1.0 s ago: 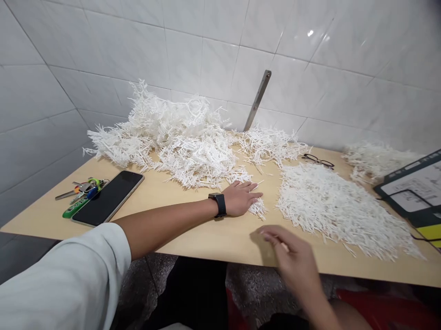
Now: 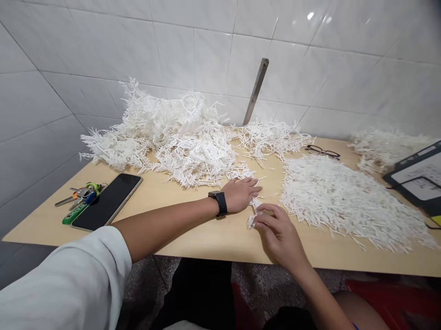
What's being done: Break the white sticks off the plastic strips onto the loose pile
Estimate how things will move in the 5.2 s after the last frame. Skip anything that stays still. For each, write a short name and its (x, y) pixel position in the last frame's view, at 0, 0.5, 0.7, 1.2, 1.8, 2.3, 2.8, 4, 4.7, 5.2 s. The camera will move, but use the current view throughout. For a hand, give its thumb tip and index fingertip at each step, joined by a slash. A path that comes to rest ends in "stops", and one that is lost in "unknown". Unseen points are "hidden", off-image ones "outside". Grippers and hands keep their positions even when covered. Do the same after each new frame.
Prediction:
right hand: (258, 223)/(252, 228) (295, 206)/(284, 195) (259, 216)/(254, 209) (256, 221)/(250, 223) (263, 211)/(259, 204) (256, 232)/(247, 235) (283, 203)/(277, 196) (292, 201)/(280, 193) (261, 216)/(267, 232) (276, 207)/(276, 207)

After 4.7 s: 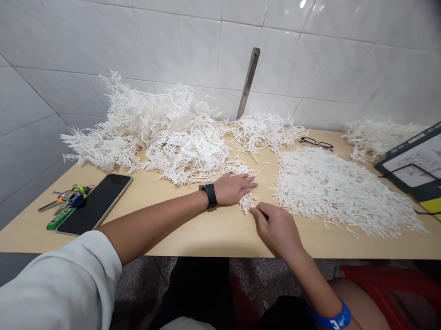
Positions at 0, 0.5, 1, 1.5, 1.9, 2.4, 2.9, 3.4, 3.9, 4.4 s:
right hand: (255, 211)/(262, 226) (270, 201)/(270, 201) (267, 214)/(272, 229) (257, 206)/(259, 211) (278, 216)/(277, 222) (256, 205)/(256, 211) (266, 209)/(265, 215) (280, 217)/(284, 227) (258, 202)/(260, 208) (285, 210)/(283, 218)

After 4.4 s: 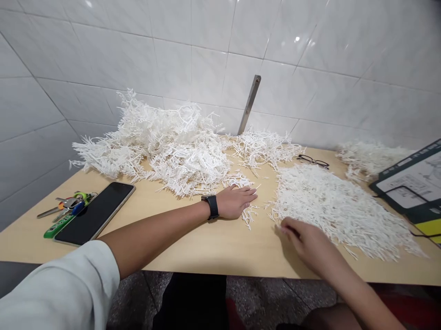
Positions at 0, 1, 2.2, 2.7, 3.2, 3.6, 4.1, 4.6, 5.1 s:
bunch of white plastic strips with sticks: (247, 212) (249, 201) (251, 201) (249, 210) (248, 203) (245, 198) (247, 209) stops
left hand: (250, 204)/(259, 198) (250, 193)/(254, 189) (261, 198)/(255, 196) (257, 210)/(254, 210) (257, 198)/(250, 200) (250, 190)/(245, 194) (256, 209)/(248, 212) (255, 207)/(249, 210) (255, 207)/(254, 208)
right hand: (284, 226)/(282, 234) (293, 218)/(280, 208) (262, 212)/(260, 216) (257, 215)/(257, 226) (271, 211)/(263, 208) (271, 203)/(266, 198) (255, 214)/(259, 225) (285, 220)/(279, 221) (254, 214)/(260, 223)

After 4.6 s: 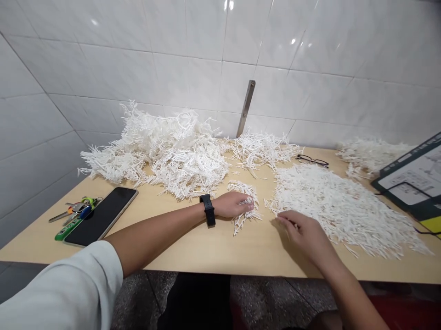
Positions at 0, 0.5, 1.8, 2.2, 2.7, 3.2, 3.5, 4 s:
bunch of white plastic strips with sticks: (245, 208) (245, 208) (246, 211) (247, 208) (241, 194) (244, 200) stops
left hand: (254, 208)/(249, 211) (254, 208)/(253, 209) (255, 215)/(252, 216) (253, 209)/(251, 210) (243, 187)/(242, 189) (250, 195)/(248, 197) (248, 193)/(247, 195) (247, 193)/(246, 196)
right hand: (284, 220)/(278, 221) (253, 214)/(259, 223) (252, 214)/(262, 228) (275, 222)/(284, 236) (269, 214)/(263, 206) (270, 200)/(266, 191) (267, 192)/(262, 186) unknown

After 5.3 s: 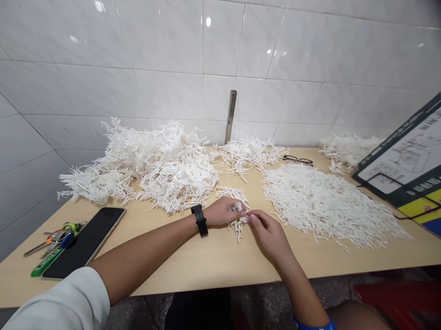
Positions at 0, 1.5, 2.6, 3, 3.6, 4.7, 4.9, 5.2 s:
left hand: (247, 213)/(245, 215) (247, 215)/(243, 215) (249, 219)/(241, 216) (247, 215)/(244, 209) (239, 214)/(245, 202) (240, 212)/(240, 216) (244, 217)/(244, 221) (245, 223)/(243, 226)
right hand: (251, 214)/(246, 216) (244, 227)/(243, 232) (257, 218)/(255, 220) (250, 211)/(253, 225) (250, 213)/(253, 225) (264, 227)/(271, 240) (281, 216)/(275, 206) (245, 225)/(247, 231)

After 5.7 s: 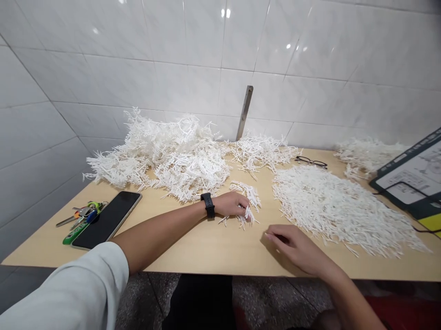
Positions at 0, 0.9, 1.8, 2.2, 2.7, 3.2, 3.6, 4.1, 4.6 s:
left hand: (251, 219)/(251, 223) (251, 220)/(247, 224) (253, 222)/(246, 223) (247, 217)/(242, 221) (253, 220)/(248, 223) (258, 215)/(250, 218) (257, 213)/(254, 212) (258, 211)/(254, 210) (256, 216)/(249, 215)
right hand: (268, 232)/(276, 247) (258, 228)/(267, 241) (250, 217)/(256, 226) (271, 226)/(279, 239) (249, 213)/(252, 222) (290, 207)/(282, 204) (255, 210)/(256, 220) (257, 208)/(255, 211) (258, 211)/(262, 218)

